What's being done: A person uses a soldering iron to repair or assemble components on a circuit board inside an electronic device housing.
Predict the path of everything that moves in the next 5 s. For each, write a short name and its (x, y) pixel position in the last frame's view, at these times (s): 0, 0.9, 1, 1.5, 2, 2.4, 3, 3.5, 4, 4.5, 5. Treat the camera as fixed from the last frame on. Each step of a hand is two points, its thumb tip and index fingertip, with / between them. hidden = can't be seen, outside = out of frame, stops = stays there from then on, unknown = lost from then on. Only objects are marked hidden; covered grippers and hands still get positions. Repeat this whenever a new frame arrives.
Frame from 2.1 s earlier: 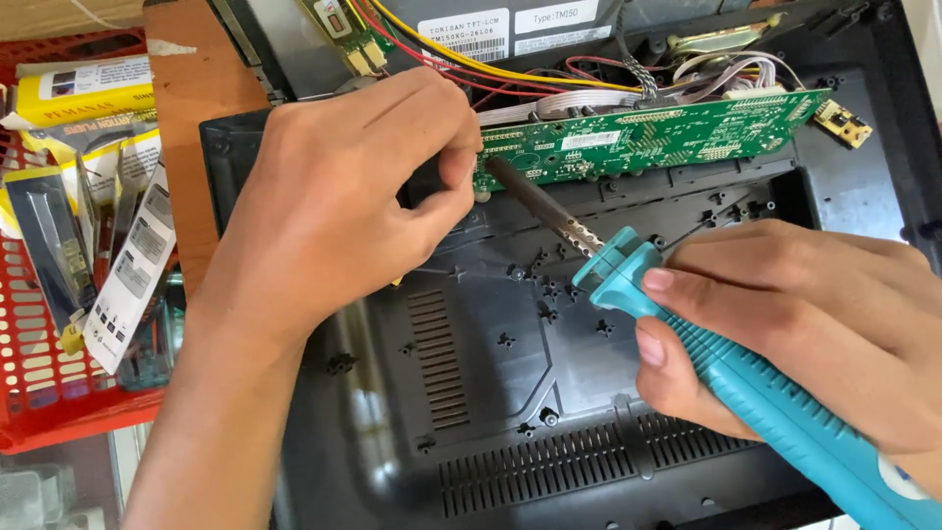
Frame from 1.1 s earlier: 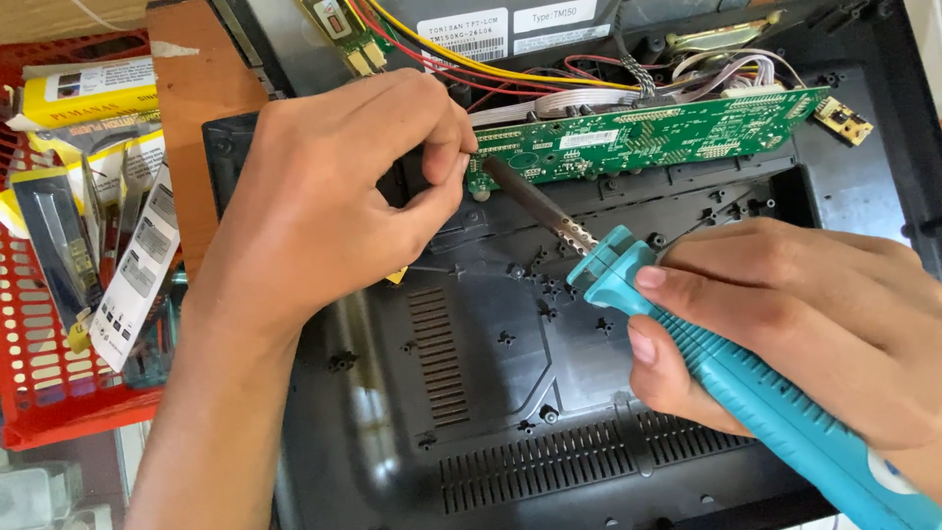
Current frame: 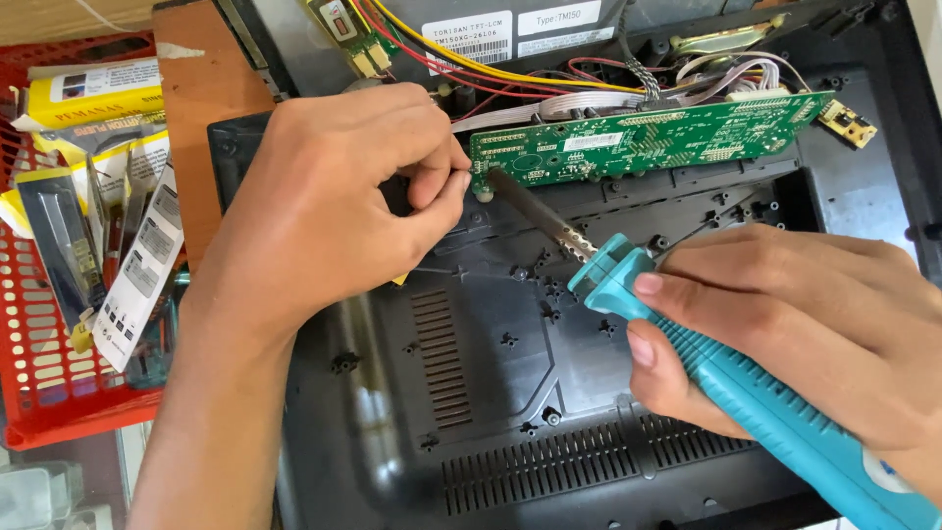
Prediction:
teal soldering iron: (706, 358) (699, 372) (699, 373) (705, 371) (704, 368) (711, 369) (731, 370) (726, 374) (751, 381) (736, 378) (735, 373)
left hand: (428, 169)/(397, 202) (438, 191)/(404, 220) (441, 190)/(405, 221) (371, 228)/(403, 228) (365, 236)/(395, 235) (387, 217)/(400, 230) (382, 223)/(424, 232) (406, 215)/(438, 227) (417, 222)/(450, 231) (428, 217)/(452, 231) (441, 210)/(459, 234)
right hand: (627, 322)/(648, 290) (620, 321)/(642, 308) (618, 320)/(641, 311) (627, 319)/(647, 306) (621, 316)/(652, 305) (635, 317)/(653, 304) (654, 322)/(674, 306) (649, 323)/(669, 306) (685, 329)/(691, 310) (660, 328)/(678, 315) (665, 322)/(679, 312)

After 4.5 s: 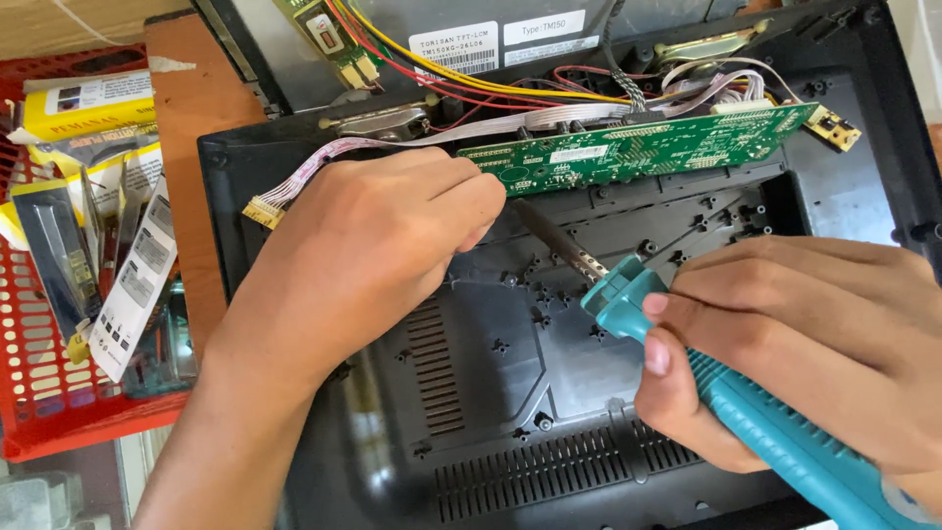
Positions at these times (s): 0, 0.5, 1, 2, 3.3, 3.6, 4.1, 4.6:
teal soldering iron: (720, 380) (719, 375) (726, 372) (751, 366) (754, 363) (772, 369) (762, 367) (761, 356)
left hand: (418, 223)/(441, 237) (430, 217)/(448, 240) (424, 217)/(454, 238) (420, 195)/(460, 230) (418, 192)/(464, 229) (421, 196)/(466, 231) (420, 187)/(466, 223) (429, 185)/(472, 223)
right hand: (646, 331)/(664, 318) (650, 325)/(664, 315) (653, 319)/(670, 312) (681, 301)/(691, 301) (685, 300)/(734, 333) (703, 309)/(759, 338) (692, 309)/(688, 287) (694, 297)/(697, 289)

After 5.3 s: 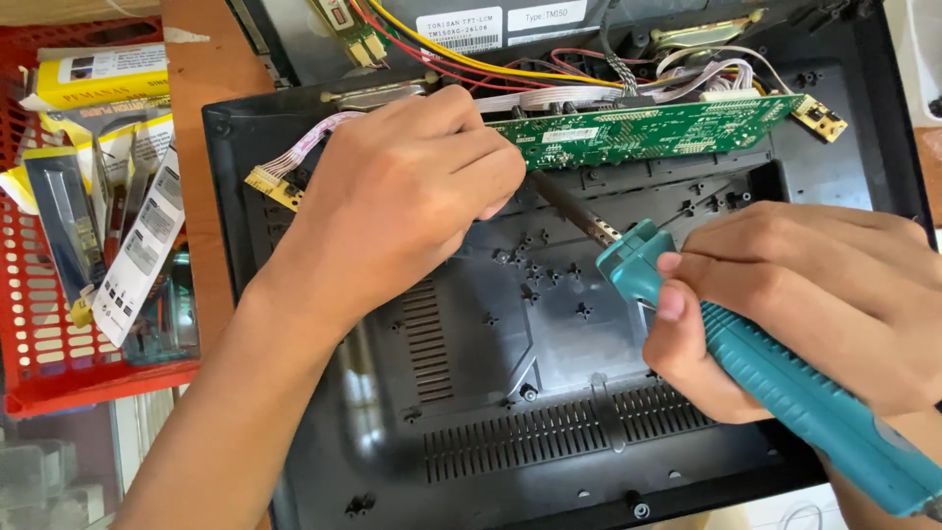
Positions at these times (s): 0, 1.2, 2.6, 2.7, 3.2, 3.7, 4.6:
teal soldering iron: (726, 333) (719, 328) (722, 327) (725, 325) (736, 325) (749, 321) (755, 315)
left hand: (437, 158)/(465, 203) (413, 174)/(458, 209) (439, 159)/(463, 206) (438, 161)/(462, 208) (448, 150)/(465, 204) (500, 145)/(490, 208) (497, 134)/(492, 199)
right hand: (669, 271)/(673, 275) (654, 265)/(663, 275) (666, 266)/(671, 268) (669, 264)/(670, 268) (686, 265)/(690, 271) (701, 265)/(710, 264) (700, 256)/(711, 267)

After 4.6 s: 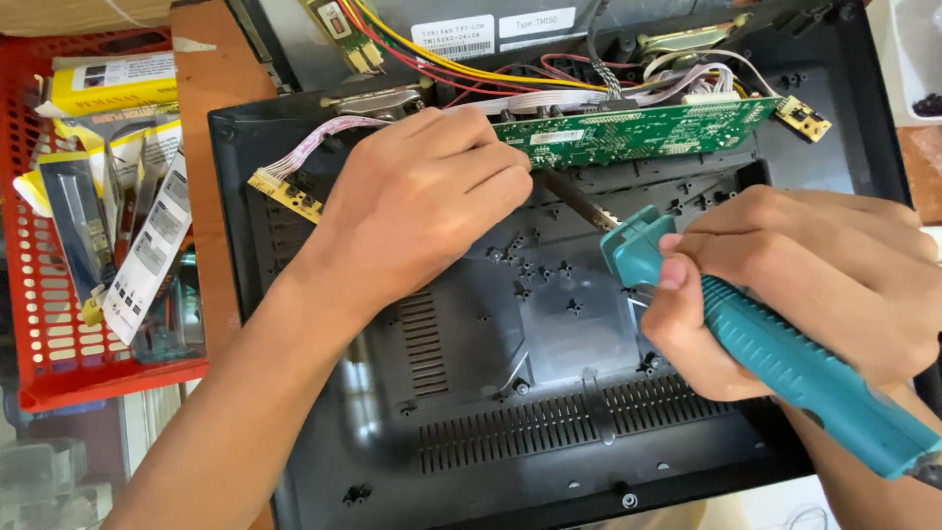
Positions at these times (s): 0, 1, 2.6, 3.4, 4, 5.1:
teal soldering iron: (723, 306) (737, 299) (764, 292) (882, 133) outside (784, 156)
green main circuit board: (603, 135) (606, 133) (610, 134) (614, 161) (597, 150) (546, 200)
left hand: (482, 136)/(478, 198) (518, 145)/(490, 203) (532, 147)/(506, 198) (417, 122)/(407, 169) (415, 131)/(431, 114) (385, 182)/(406, 184)
right hand: (671, 250)/(684, 262) (691, 243)/(698, 249) (723, 226)/(724, 241) outside/(917, 110) outside/(917, 9) (710, 224)/(722, 158)

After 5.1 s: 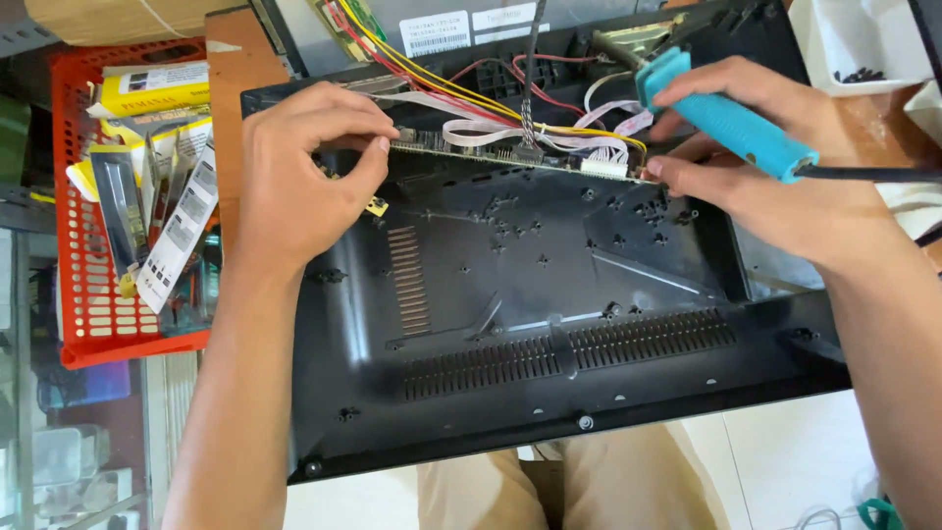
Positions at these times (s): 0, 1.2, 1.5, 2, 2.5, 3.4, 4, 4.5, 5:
teal soldering iron: (706, 110) (731, 99) (694, 130) (709, 119) (734, 117) (713, 120) (821, 60) (660, 122) (618, 150)
green main circuit board: (518, 159) (529, 152) (540, 175) (544, 181) (556, 173) (536, 133) (562, 141) (547, 150) (535, 143)
left hand: (383, 140)/(400, 140) (395, 145)/(401, 146) (425, 180)/(422, 196) (412, 195)/(421, 193) (431, 197)/(436, 184) (411, 149)/(417, 140) (445, 171)/(449, 162) (452, 185)/(457, 186) (432, 176)/(438, 166)
right hand: (654, 174)/(658, 114) (677, 158)/(672, 107) (659, 169)/(651, 130) (677, 148)/(668, 123) (688, 152)/(697, 109) (677, 149)/(678, 119) (779, 49)/(756, 37) (617, 91)/(599, 110) (582, 116)/(566, 140)

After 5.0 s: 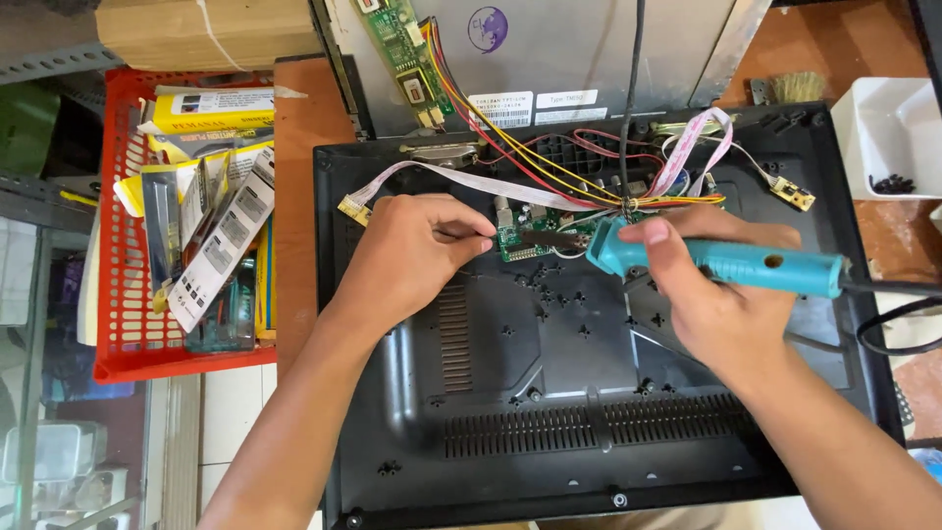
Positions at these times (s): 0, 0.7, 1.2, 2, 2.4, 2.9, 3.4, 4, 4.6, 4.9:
teal soldering iron: (684, 256) (683, 262) (677, 268) (659, 251) stops
left hand: (489, 244)/(497, 235) (489, 222)/(492, 220) (476, 224)/(477, 224) (469, 224)/(466, 228) (487, 232)/(480, 236) (484, 222)/(487, 229) (483, 221)/(480, 236) (485, 219)/(482, 238) (479, 214)/(474, 243) (475, 220)/(483, 240)
right hand: (654, 224)/(630, 234) (650, 227)/(631, 239) (645, 232)/(631, 242) (619, 217)/(607, 229) (615, 228)/(604, 243) (618, 228)/(608, 237) (623, 222)/(613, 234) stops

